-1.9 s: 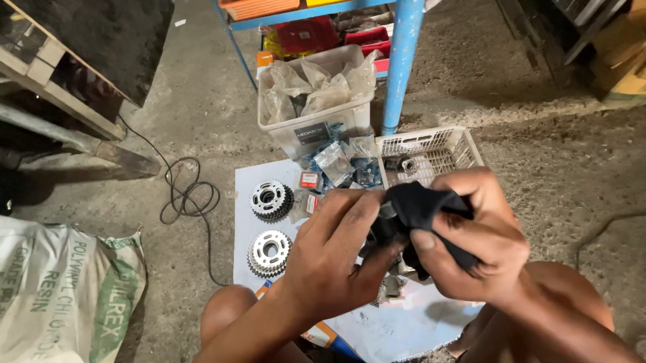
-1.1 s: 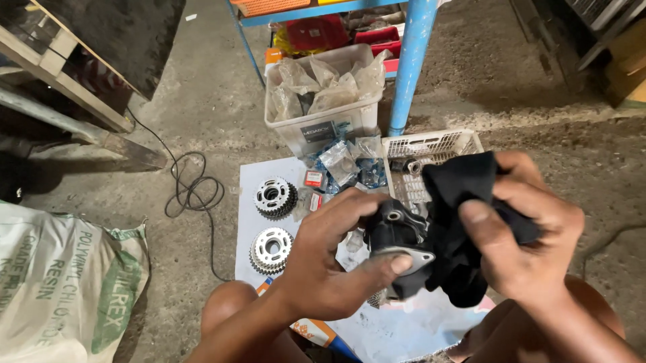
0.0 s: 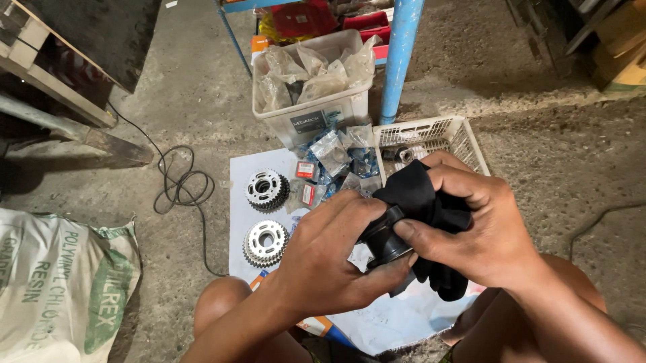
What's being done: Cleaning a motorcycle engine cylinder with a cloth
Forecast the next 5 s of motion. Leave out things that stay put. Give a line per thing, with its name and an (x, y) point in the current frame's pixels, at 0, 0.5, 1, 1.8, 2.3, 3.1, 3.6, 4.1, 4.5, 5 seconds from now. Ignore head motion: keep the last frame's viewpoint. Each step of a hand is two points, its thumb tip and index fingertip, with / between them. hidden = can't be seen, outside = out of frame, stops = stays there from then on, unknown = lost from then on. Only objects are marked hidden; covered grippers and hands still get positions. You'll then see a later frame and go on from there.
black flanged engine part: (386, 238) (386, 236) (387, 235) (397, 233) (396, 250) (393, 258) stops
left hand: (407, 258)/(388, 215) (408, 259)/(389, 218) (408, 256)/(387, 216) (382, 239)/(391, 215) (380, 242)/(382, 233) (374, 247)/(377, 236) (374, 247)/(380, 242) (375, 249)/(377, 234) (371, 245)/(379, 240) (376, 250)/(376, 239)
right hand: (406, 232)/(400, 203) (409, 232)/(401, 205) (404, 230)/(400, 203) (406, 218)/(399, 196) (402, 233)/(399, 216) (399, 240)/(400, 227) (399, 240)/(406, 230) (395, 239)/(400, 228) (397, 238)/(403, 226) (397, 239)/(399, 230)

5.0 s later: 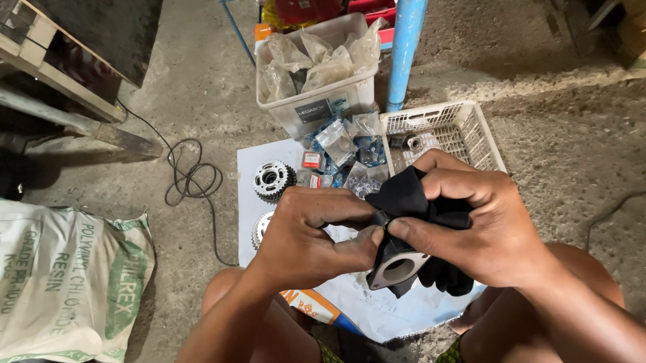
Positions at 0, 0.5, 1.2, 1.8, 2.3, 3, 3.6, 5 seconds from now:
black flanged engine part: (395, 252) (392, 252) (381, 213) (376, 196) (377, 194) (381, 193) (371, 190) (377, 179)
black cloth: (425, 215) (423, 215) (425, 208) (420, 201) (419, 198) (423, 183) (407, 186) (419, 186)
left hand: (377, 243)/(377, 233) (375, 245)/(372, 230) (361, 203)/(371, 185) (358, 192)/(376, 170) (357, 193)/(376, 168) (360, 195)/(359, 171) (353, 190)/(354, 172) (371, 209)/(370, 197)
right hand: (399, 232)/(401, 223) (398, 233)/(413, 230) (402, 238)/(385, 180) (384, 231)/(393, 182) (385, 231)/(392, 175) (383, 222)/(406, 173) (383, 215)/(404, 175) (381, 218)/(413, 177)

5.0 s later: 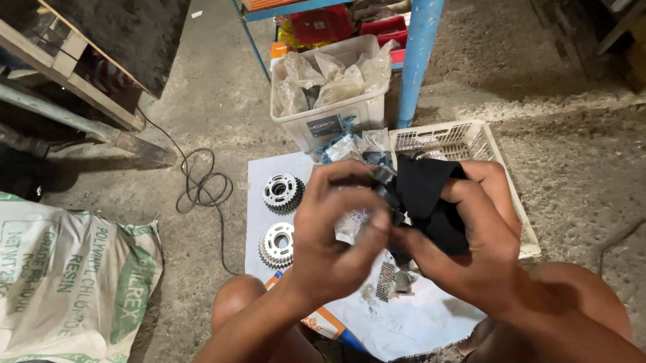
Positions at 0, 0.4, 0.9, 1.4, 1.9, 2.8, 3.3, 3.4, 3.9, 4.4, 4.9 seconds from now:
black flanged engine part: (391, 192) (375, 181) (375, 182) (376, 179) (378, 183) (350, 197) (352, 210) (355, 212) hidden hidden hidden
black cloth: (431, 200) (426, 202) (417, 204) (416, 214) (418, 217) (409, 212) (374, 222) (375, 227) (373, 214) (361, 219) (362, 223)
left hand: (385, 220)/(383, 209) (372, 199)/(375, 162) (377, 197)/(383, 161) (377, 204)/(379, 163) (376, 204)/(379, 166) (335, 163)/(369, 172) (345, 183)/(367, 192) (346, 187)/(367, 201) (358, 209)/(370, 238) (360, 215)/(370, 230) (354, 208)/(366, 231)
right hand: (393, 229)/(426, 190) (394, 230)/(414, 184) (408, 208)/(410, 182) (423, 220)/(415, 197) (424, 220)/(420, 201) (423, 205)/(410, 188) (388, 240)/(388, 216) (390, 238)/(386, 225) (381, 234)/(379, 204) (375, 237)/(370, 211) (377, 240)/(373, 215)

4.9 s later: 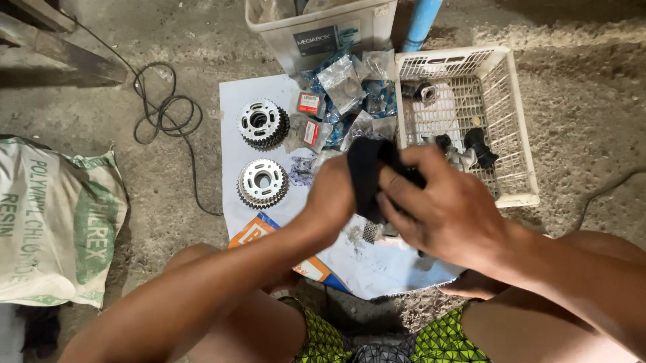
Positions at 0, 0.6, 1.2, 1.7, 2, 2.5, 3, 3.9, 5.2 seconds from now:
black flanged engine part: hidden (350, 158) (364, 163) (366, 180) (367, 179) (370, 184) (374, 183) (397, 151) (410, 176)
black cloth: (371, 173) (423, 177) (430, 182) (427, 195) (419, 191) (425, 189) (438, 182) (457, 176) (448, 180)
left hand: (362, 154)/(371, 180) (330, 123)/(360, 142) (348, 127)/(382, 136) (357, 142)/(379, 150) (358, 145)/(382, 152) (359, 146)/(387, 156) (360, 146)/(389, 156) (389, 180)/(397, 127) (414, 211)/(412, 135)
right hand: (387, 194)/(386, 166) (442, 199)/(435, 165) (437, 183)/(425, 153) (418, 196)/(405, 183) (403, 211)/(398, 188) (410, 206)/(406, 186) (432, 167)/(420, 160) (481, 135)/(453, 112) (446, 185)/(420, 121)

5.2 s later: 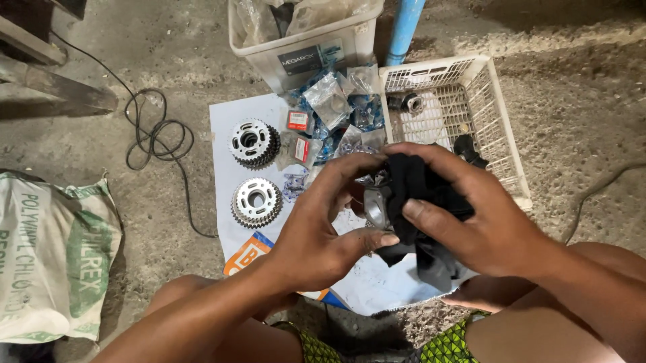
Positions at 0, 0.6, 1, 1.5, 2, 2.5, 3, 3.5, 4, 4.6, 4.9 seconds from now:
black flanged engine part: (382, 205) (380, 189) (365, 184) (356, 190) (364, 202) (373, 202) (382, 210) (380, 200) (369, 187) (373, 196) (346, 150)
black cloth: (419, 207) (425, 197) (440, 203) (415, 208) (420, 210) (420, 227) (420, 198) (419, 200) (414, 209) (415, 197) (403, 220)
left hand: (388, 239)/(380, 165) (385, 224)/(380, 180) (372, 215)/(360, 171) (376, 214)/(370, 178) (384, 238)/(368, 174) (376, 228)/(374, 174) (369, 228)/(368, 193) (369, 240)/(391, 179) (382, 240)/(373, 167) (380, 231)/(371, 166) (356, 185)/(327, 124)
right hand: (416, 212)/(389, 150) (427, 199)/(402, 142) (442, 186)/(449, 119) (400, 227)/(405, 176) (401, 227)/(402, 201) (404, 219)/(407, 208) (407, 216)/(397, 161) (408, 225)/(402, 171) (407, 227)/(395, 173) (400, 213)/(398, 190) (401, 246)/(391, 217)

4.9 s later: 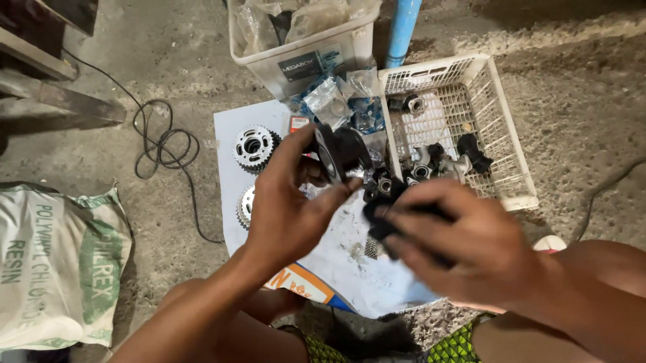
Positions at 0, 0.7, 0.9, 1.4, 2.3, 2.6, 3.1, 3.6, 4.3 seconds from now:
black flanged engine part: (341, 152) (374, 208) (368, 204) (369, 194) (358, 207) (356, 233) hidden hidden (312, 174)
black cloth: (399, 220) (402, 207) (399, 208) (393, 201) (396, 219) (394, 241) (367, 216) (326, 189) (348, 215)
left hand: (352, 186)/(322, 127) (367, 227)/(365, 174) (360, 233)/(358, 171) (388, 232)/(372, 181) (370, 217)/(381, 181) (356, 215)/(381, 185) (329, 147)/(348, 154) (318, 159)/(312, 134) (273, 135)/(316, 142)
right hand: (397, 246)/(386, 217) (410, 218)/(384, 172) (401, 220)/(381, 171) (401, 206)/(380, 170) (381, 230)/(389, 194) (369, 272)/(374, 214) (368, 251)/(355, 175) (330, 216)/(317, 173) (342, 221)/(338, 214)

